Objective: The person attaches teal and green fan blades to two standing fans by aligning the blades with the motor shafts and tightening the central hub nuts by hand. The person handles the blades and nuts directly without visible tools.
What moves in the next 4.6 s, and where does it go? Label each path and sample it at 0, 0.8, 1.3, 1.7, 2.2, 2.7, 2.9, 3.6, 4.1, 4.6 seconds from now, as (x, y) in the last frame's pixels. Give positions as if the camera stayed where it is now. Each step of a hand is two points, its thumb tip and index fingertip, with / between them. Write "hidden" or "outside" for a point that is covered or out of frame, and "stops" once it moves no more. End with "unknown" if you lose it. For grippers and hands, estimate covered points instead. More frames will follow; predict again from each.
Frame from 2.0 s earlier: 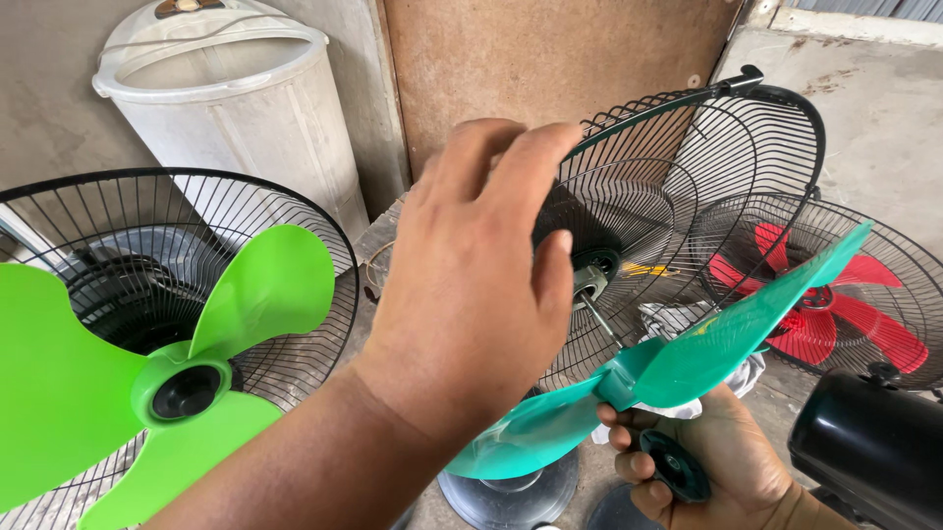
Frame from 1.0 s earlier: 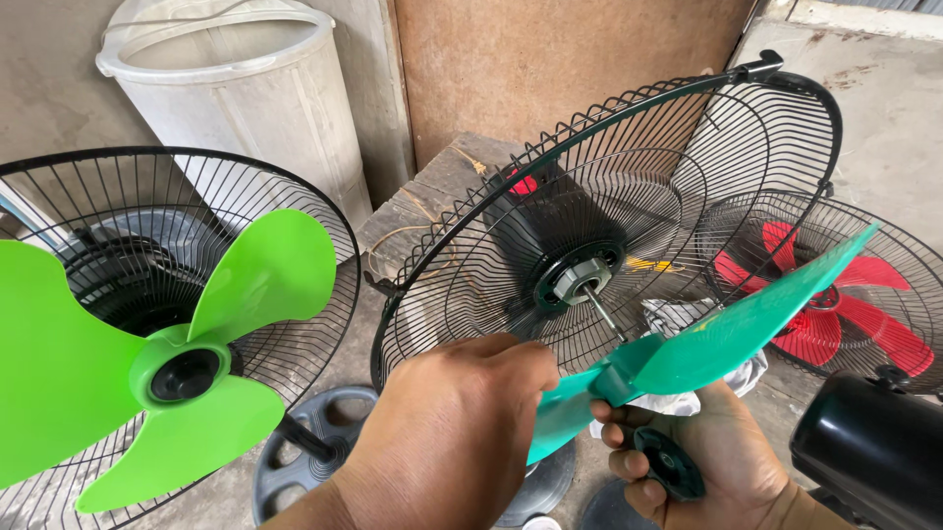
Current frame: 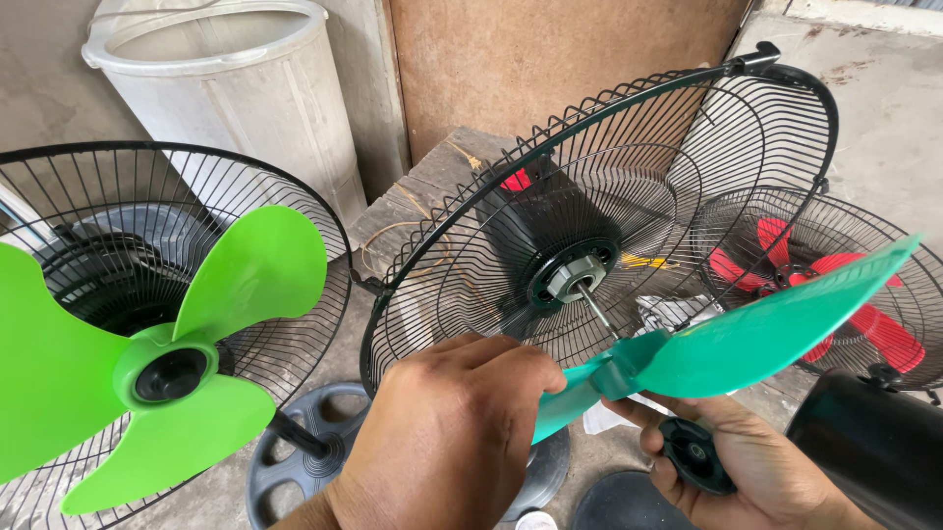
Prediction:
teal three-blade fan propeller: (626, 367) (624, 355) (624, 352) (622, 350) (619, 344) (613, 338) (614, 339) (610, 334) (607, 327) (607, 327)
dark round hub nut: (695, 455) (691, 441) (690, 437) (691, 434) (686, 422) (681, 411) (683, 411) (671, 397) (676, 441) (621, 370)
left hand: (532, 408)/(542, 394) (506, 203)/(448, 97) (467, 224)/(487, 182) (440, 244)/(482, 196) (446, 248)/(498, 215) (450, 261)/(515, 221) (446, 274)/(508, 228) (467, 266)/(509, 242) (459, 267)/(471, 184) (432, 306)/(426, 205)
right hand: (673, 371)/(629, 376) (669, 353)/(626, 366) (668, 346)/(629, 372) (663, 344)/(637, 370) (658, 334)/(620, 362) (652, 332)/(614, 357) (652, 333)/(616, 352) (642, 322)/(616, 343) (694, 387)/(650, 389) (632, 373)/(624, 354)

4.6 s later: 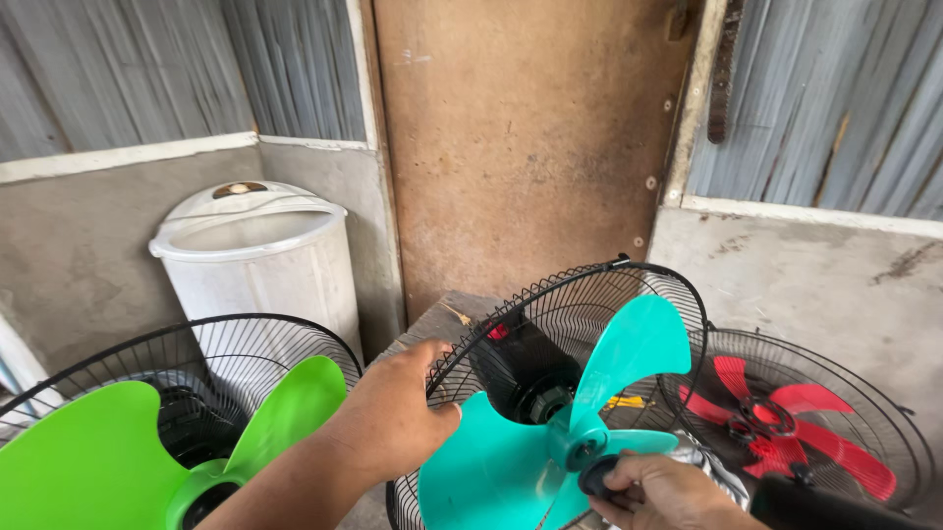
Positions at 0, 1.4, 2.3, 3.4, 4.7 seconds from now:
dark round hub nut: (601, 476) (586, 451) (587, 444) (599, 448) (599, 444)
black standing fan with wire rear guard: (545, 383) (598, 380) (601, 366) (587, 382) (588, 385)
left hand: (451, 408)/(443, 344) (482, 411)/(452, 342) (523, 385)/(510, 306) (515, 402)/(496, 383) (517, 400)/(499, 386)
right hand: (610, 477)/(602, 461) (591, 449)/(584, 453) (585, 448)/(596, 452) (590, 455)/(612, 468) (600, 434)/(603, 465)

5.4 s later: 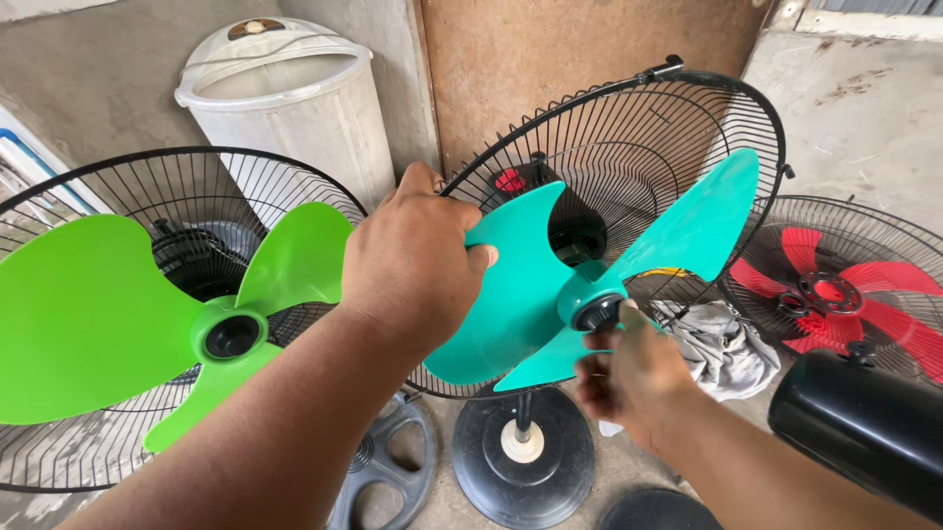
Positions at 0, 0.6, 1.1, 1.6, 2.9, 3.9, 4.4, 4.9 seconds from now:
left hand: (487, 257)/(469, 245) (482, 264)/(468, 245) (489, 275)/(484, 246) (482, 269)/(469, 255) (504, 275)/(497, 257) (501, 274)/(490, 264) (491, 268)/(476, 259) (502, 280)/(496, 263)
right hand: (626, 306)/(594, 346) (632, 315)/(603, 354) (615, 312)/(593, 347) (589, 315)/(612, 332) (629, 293)/(607, 332) (625, 301)/(606, 344) (604, 306)/(620, 324) (625, 291)/(605, 332)

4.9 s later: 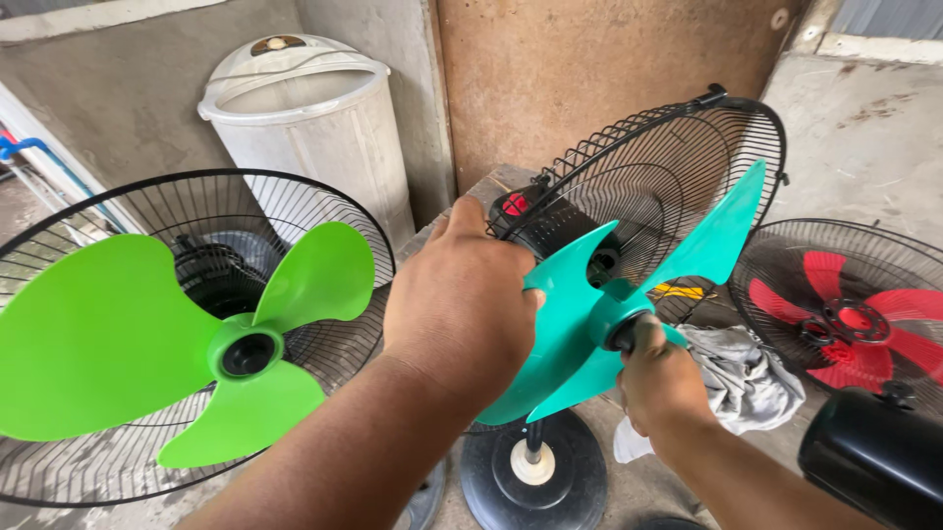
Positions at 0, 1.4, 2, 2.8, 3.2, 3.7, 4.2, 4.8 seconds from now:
teal three-blade fan propeller: (620, 317) (626, 317) (625, 318) (616, 312) (612, 305) (619, 322) (667, 292) (614, 314)
black standing fan with wire rear guard: (603, 261) (607, 255) (606, 259) (599, 257) (587, 247) (625, 267) (625, 220) (548, 251)
left hand: (532, 301)/(525, 284) (526, 289)/(514, 271) (530, 292)/(517, 278) (527, 299)/(525, 275) (508, 284)/(495, 267) (561, 267)/(538, 216) (631, 328)/(630, 303) (605, 345)/(585, 291)
right hand: (652, 310)/(629, 352) (631, 328)/(648, 349) (653, 325)/(636, 355) (609, 331)/(630, 351) (610, 321)/(649, 304) (662, 340)/(654, 317) (649, 323)/(636, 314) (642, 326)/(636, 295)

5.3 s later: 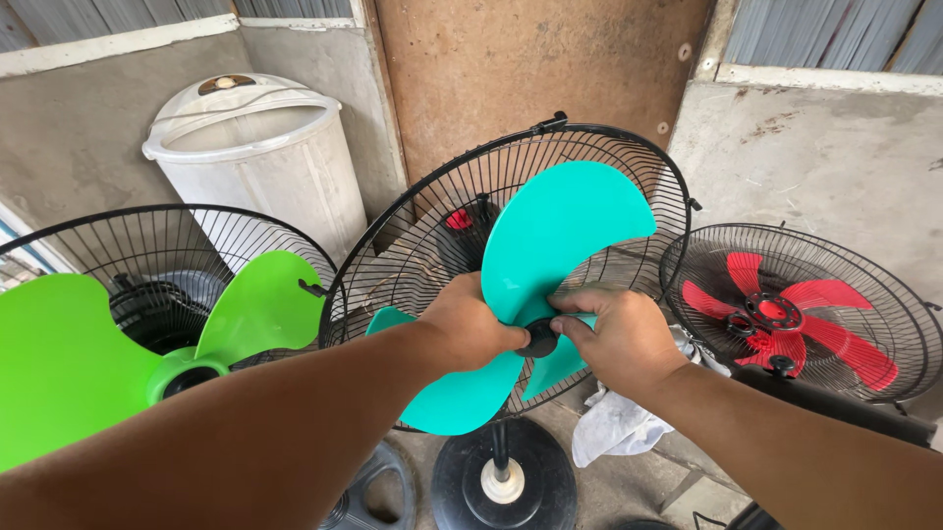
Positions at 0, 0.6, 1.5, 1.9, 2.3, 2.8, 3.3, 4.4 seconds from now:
teal three-blade fan propeller: (536, 317) (538, 323) (552, 314) (552, 323) (546, 313) (571, 315) (573, 308) (571, 304)
dark round hub nut: (538, 339) (538, 339) (554, 327) (553, 332) (549, 326) (576, 328) stops
black standing fan with wire rear guard: (474, 262) (478, 260) (485, 255) (505, 254) (505, 240) (525, 264) stops
left hand: (525, 342)/(518, 308) (521, 353)/(508, 310) (525, 346)/(524, 324) (493, 330)/(500, 331) (552, 319)/(544, 320) (552, 325)/(547, 332) (568, 300)/(561, 311) (556, 327)/(553, 316)
right hand: (556, 325)/(554, 303) (567, 338)/(558, 304) (543, 343)/(576, 352) (539, 339)/(567, 354) (544, 332)/(552, 348) (586, 324)/(577, 351) (583, 316)/(591, 340) (586, 323)/(567, 349)

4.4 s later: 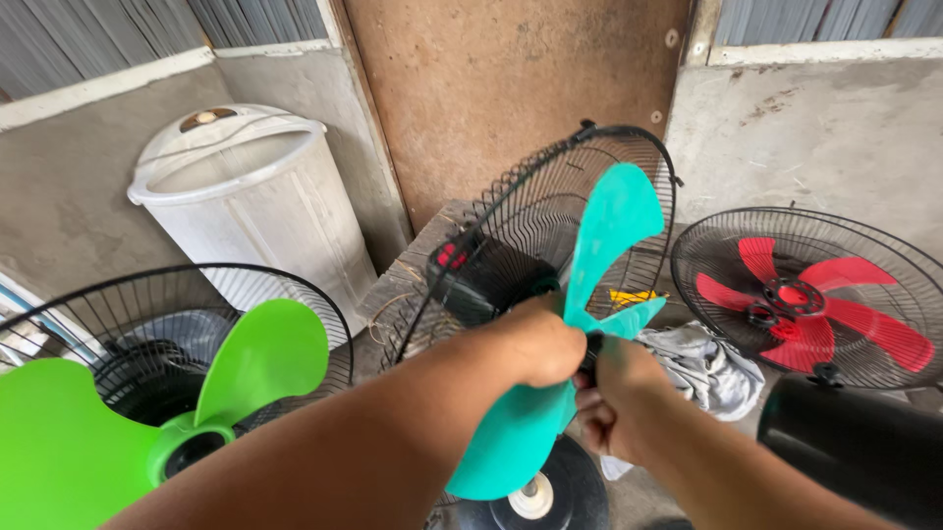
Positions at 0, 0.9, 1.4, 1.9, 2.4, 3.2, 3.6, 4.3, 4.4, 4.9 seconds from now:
dark round hub nut: (592, 350) (591, 347) (608, 342) (599, 338) (611, 350) (603, 354) (600, 338) (601, 333) (599, 337) (604, 355)
left hand: (570, 354)/(566, 340) (568, 335)/(564, 318) (583, 343)/(563, 319) (579, 332)/(562, 312) (584, 349)/(561, 320) (581, 342)/(559, 315) (580, 335)/(560, 312) (579, 330)/(556, 309) (581, 331)/(556, 311) (576, 343)/(556, 313)
right hand: (601, 346)/(584, 377) (582, 370)/(599, 367) (615, 343)/(599, 366) (596, 349)/(612, 365) (603, 344)/(612, 360) (598, 355)/(605, 364) (596, 357)/(611, 360) (603, 334)/(618, 355) (595, 345)/(613, 357) (594, 356)/(602, 373)

